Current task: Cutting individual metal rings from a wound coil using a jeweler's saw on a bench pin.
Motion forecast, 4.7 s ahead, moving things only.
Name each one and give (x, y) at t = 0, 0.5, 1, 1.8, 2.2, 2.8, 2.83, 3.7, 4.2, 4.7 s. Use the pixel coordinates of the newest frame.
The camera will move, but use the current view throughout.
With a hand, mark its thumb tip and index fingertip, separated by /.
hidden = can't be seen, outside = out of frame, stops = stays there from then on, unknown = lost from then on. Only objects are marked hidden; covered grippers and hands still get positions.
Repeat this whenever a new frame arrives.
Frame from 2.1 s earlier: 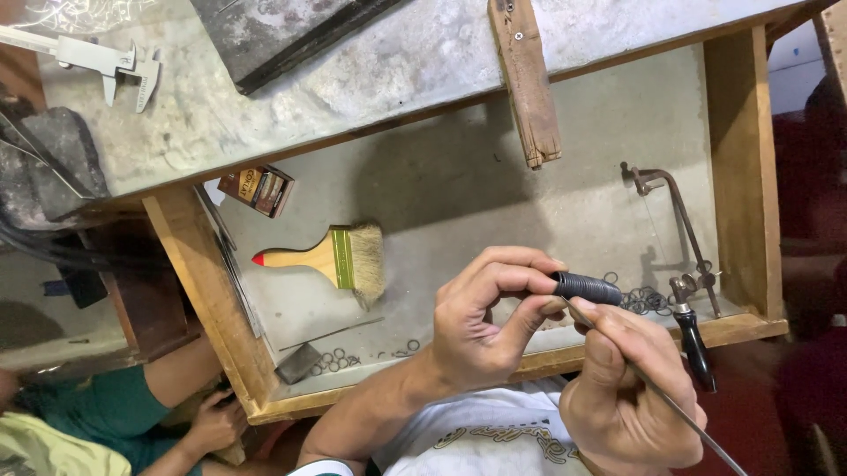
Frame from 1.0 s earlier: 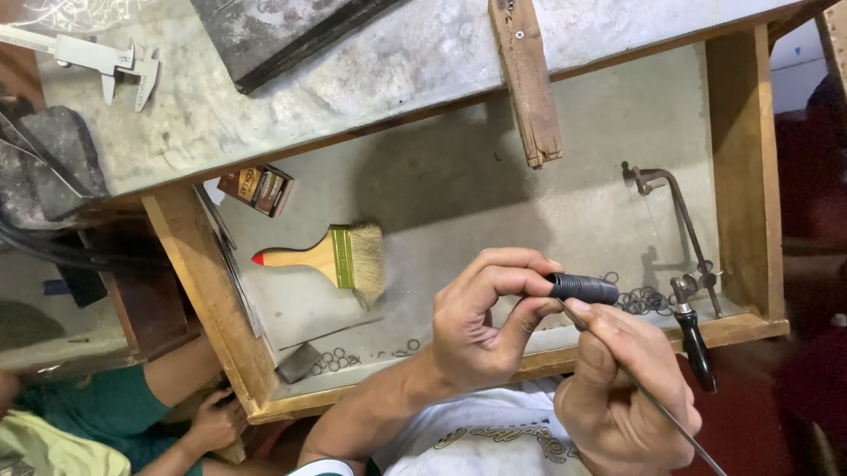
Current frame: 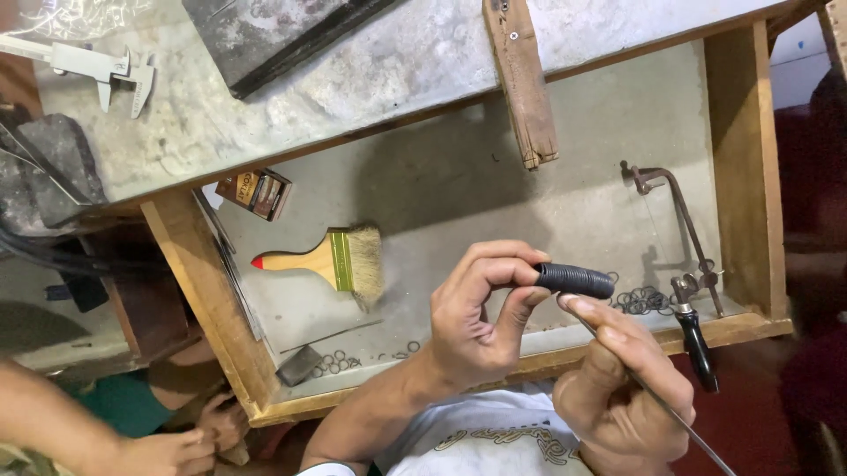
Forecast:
dark wound wire coil: (574, 280) (582, 296) (586, 310) (557, 342) (567, 317) (572, 306) (572, 306) (567, 330) (570, 312) (583, 283)
thin metal needle file: (648, 389) (718, 366) (630, 356) (589, 387) (601, 379) (607, 365) (607, 365) (598, 387) (604, 368) (620, 370)
left hand: (537, 288)/(533, 279) (549, 296)/(545, 287) (554, 304)/(552, 294) (526, 316)/(539, 310) (539, 295)/(548, 292) (550, 287)/(555, 285) (550, 288)/(555, 285) (545, 307)/(552, 304) (549, 290)/(557, 287) (503, 197)/(504, 193)
right hand: (612, 341)/(615, 338) (700, 343)/(692, 332) (570, 313)/(594, 284) (539, 338)/(580, 320) (551, 311)/(586, 297) (556, 303)/(588, 286) (556, 304)/(588, 287) (549, 325)/(587, 310) (553, 310)/(585, 292) (578, 288)/(598, 269)

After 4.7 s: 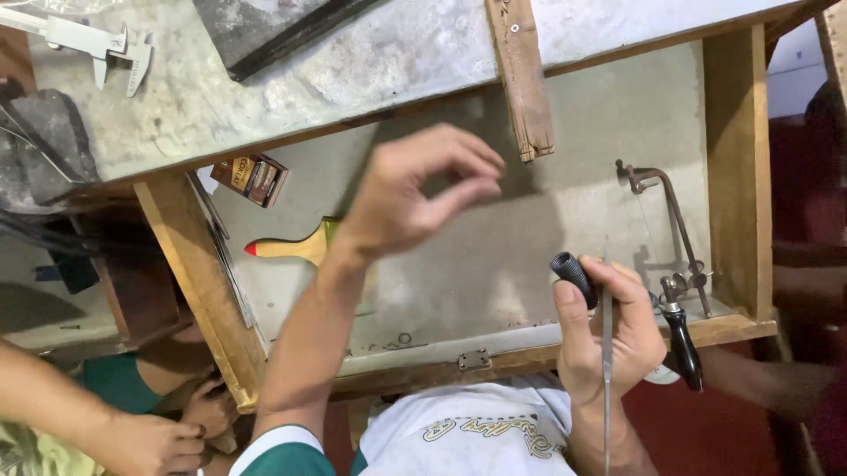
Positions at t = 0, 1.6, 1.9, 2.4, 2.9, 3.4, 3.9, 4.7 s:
dark wound wire coil: (573, 278) (519, 222) (521, 204) (527, 190) (527, 179) stops
jeweler's saw: (680, 255) (680, 255) (680, 255) (700, 170) (640, 90) (638, 82) (644, 84) (646, 90)
left hand: (496, 189)/(497, 185) (508, 248)/(528, 202) (512, 230)/(525, 188) (521, 206)/(529, 170) (515, 179)/(529, 158) (513, 172)/(531, 155) (510, 177)/(518, 147) (508, 172)/(508, 151)

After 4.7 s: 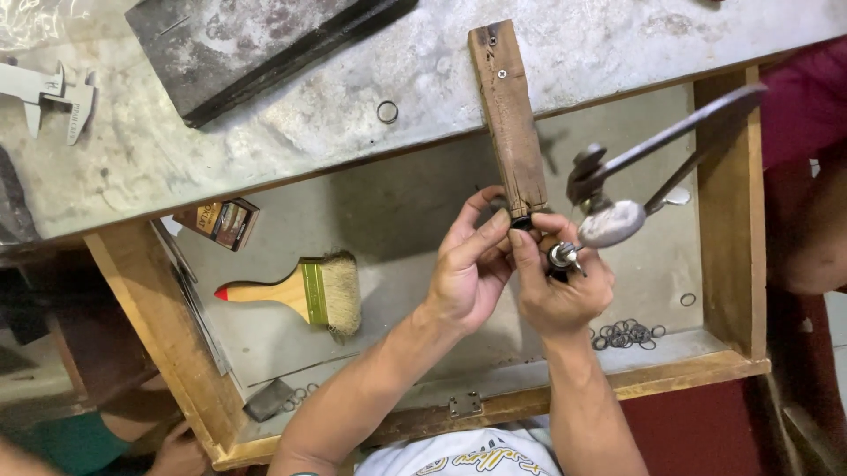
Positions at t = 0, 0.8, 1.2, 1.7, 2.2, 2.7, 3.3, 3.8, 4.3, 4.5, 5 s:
jeweler's saw: (668, 178) (709, 259) (697, 278) (661, 283) (585, 239) (550, 239) (550, 247) (575, 241) (557, 247) (541, 245) (543, 248)
left hand: (500, 219)/(499, 192) (507, 224)/(504, 178) (506, 226)/(501, 188) (506, 226)/(504, 184) stops
right hand: (518, 226)/(537, 219) (555, 289)/(571, 278) (558, 307)/(569, 296) (575, 337)/(578, 290) (542, 299)/(551, 258) (545, 283)/(548, 247) (530, 310)/(541, 275) (535, 318)/(545, 283) (535, 318)/(545, 283) (536, 327)/(545, 289) (534, 329)/(540, 297)

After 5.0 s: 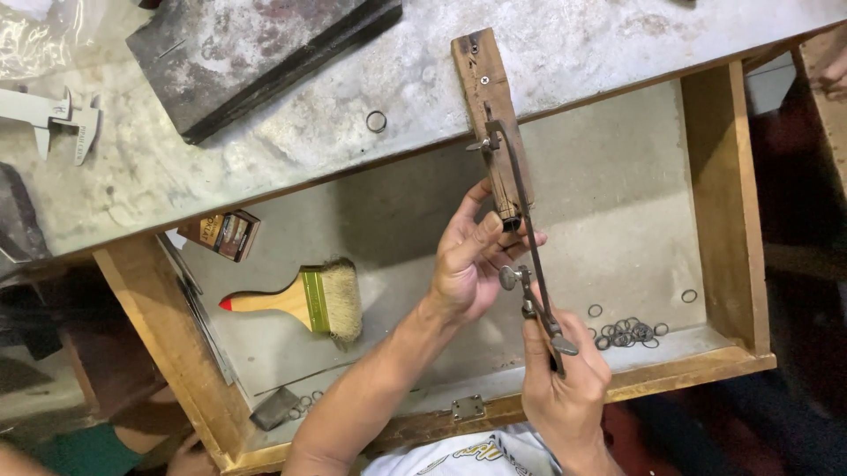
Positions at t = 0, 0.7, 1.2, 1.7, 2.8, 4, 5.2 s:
jeweler's saw: (531, 247) (521, 220) (518, 227) (521, 261) (521, 233) (525, 260) (525, 250)
right hand: (530, 328)/(535, 297) (523, 299)/(532, 265) (520, 312)/(534, 276) (526, 330)/(537, 295) (520, 313)/(534, 278) (530, 337)/(542, 301) (529, 334)/(541, 297)

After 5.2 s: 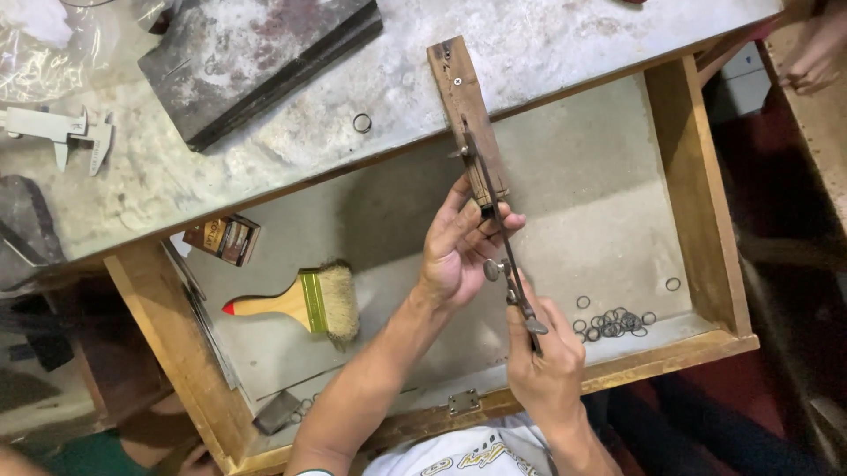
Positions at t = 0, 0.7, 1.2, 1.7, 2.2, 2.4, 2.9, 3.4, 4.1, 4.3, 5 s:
dark wound wire coil: (488, 212) (488, 213) (488, 213) (488, 213) (488, 213) (488, 213) (488, 213) (488, 213) (487, 213) (496, 212) (521, 246)
jeweler's saw: (504, 238) (498, 269) (500, 287) (508, 280) (475, 295) (474, 296) (689, 296) (664, 268) stops
small metal ring: (361, 123) (361, 123) (361, 123) (361, 123) (361, 123) (361, 123) (361, 123) (361, 123) (422, 229) (438, 256) (470, 290)
small metal ring: hidden hidden hidden (489, 289) (483, 290) (484, 289) (615, 300) hidden hidden hidden hidden
left hand: (477, 209)/(482, 178) (476, 229)/(466, 186) (470, 271)/(481, 269) (476, 296)/(474, 291) (469, 297)/(479, 295) (468, 291)/(477, 297) (596, 314)/(598, 284) (442, 216)/(431, 201) (414, 208)/(411, 204) (438, 261)/(437, 258) (475, 300)/(471, 291)
right hand: (512, 316)/(521, 281) (511, 326)/(519, 299) (502, 353)/(512, 325) (508, 360)/(515, 328) (503, 351)/(504, 329) (504, 357)/(504, 332) (616, 362)/(636, 332) (648, 342)/(666, 324) (468, 220)/(503, 197) (485, 217)/(502, 203) (509, 240)/(508, 210)

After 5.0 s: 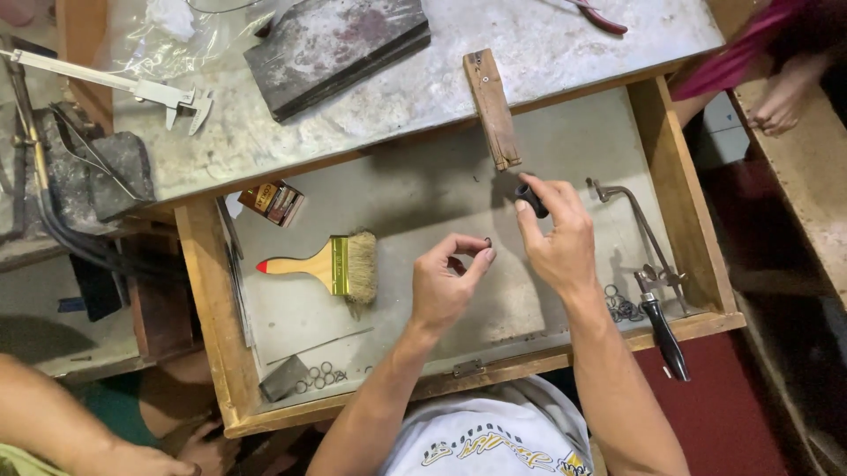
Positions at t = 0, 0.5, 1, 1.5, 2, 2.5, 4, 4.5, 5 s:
dark wound wire coil: (531, 200) (522, 214) (531, 245) (525, 242) (524, 243) (525, 252) (523, 265) (520, 261) (516, 253)
small metal ring: (487, 242) (476, 228) (500, 235) (499, 239) (498, 241) (498, 253) stops
left hand: (490, 253)/(488, 245) (480, 243)/(477, 236) (504, 258)/(501, 246) (502, 262)/(499, 249) (500, 263)/(499, 253) (497, 270)/(499, 263) (495, 274)/(495, 267) stops
right hand: (521, 203)/(521, 177) (529, 223)/(525, 210) (521, 267)/(527, 242) (522, 272)/(526, 246) (519, 276)/(527, 251) (518, 283)/(525, 257) (522, 298)/(537, 268) (520, 295)/(534, 266) (520, 293)/(531, 248)

